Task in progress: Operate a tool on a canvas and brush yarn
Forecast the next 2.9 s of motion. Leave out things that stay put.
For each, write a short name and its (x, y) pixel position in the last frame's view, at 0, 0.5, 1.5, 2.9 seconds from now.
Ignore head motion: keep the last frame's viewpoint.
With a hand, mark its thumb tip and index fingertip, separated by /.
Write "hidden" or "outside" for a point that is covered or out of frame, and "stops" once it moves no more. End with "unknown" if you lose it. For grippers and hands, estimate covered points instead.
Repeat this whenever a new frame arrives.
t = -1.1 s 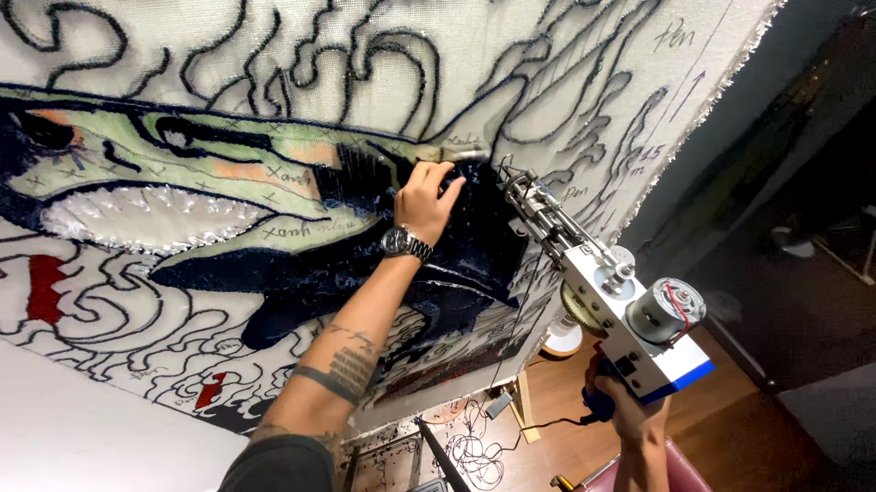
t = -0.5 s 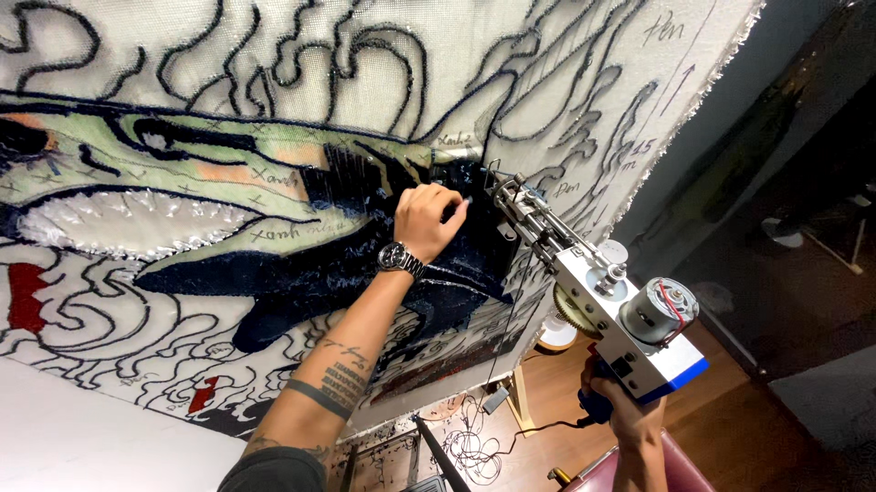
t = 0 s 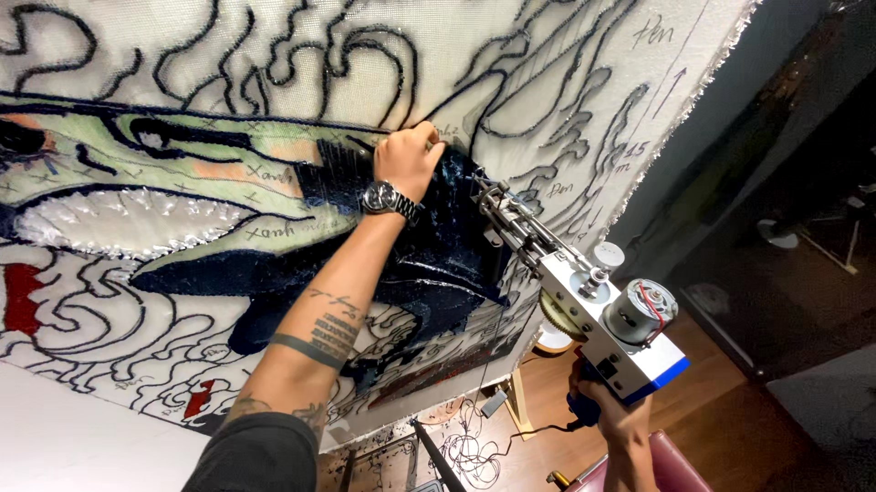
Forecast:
white and blue tufting gun: (594, 303) (569, 283) (581, 283) (568, 272)
left hand: (445, 144)/(431, 144) (437, 140)/(428, 143) (439, 159)/(436, 162) (479, 243)/(482, 231)
right hand: (580, 382)/(579, 352) (558, 359)/(553, 324) (571, 357)/(566, 326) (562, 342)/(554, 316)

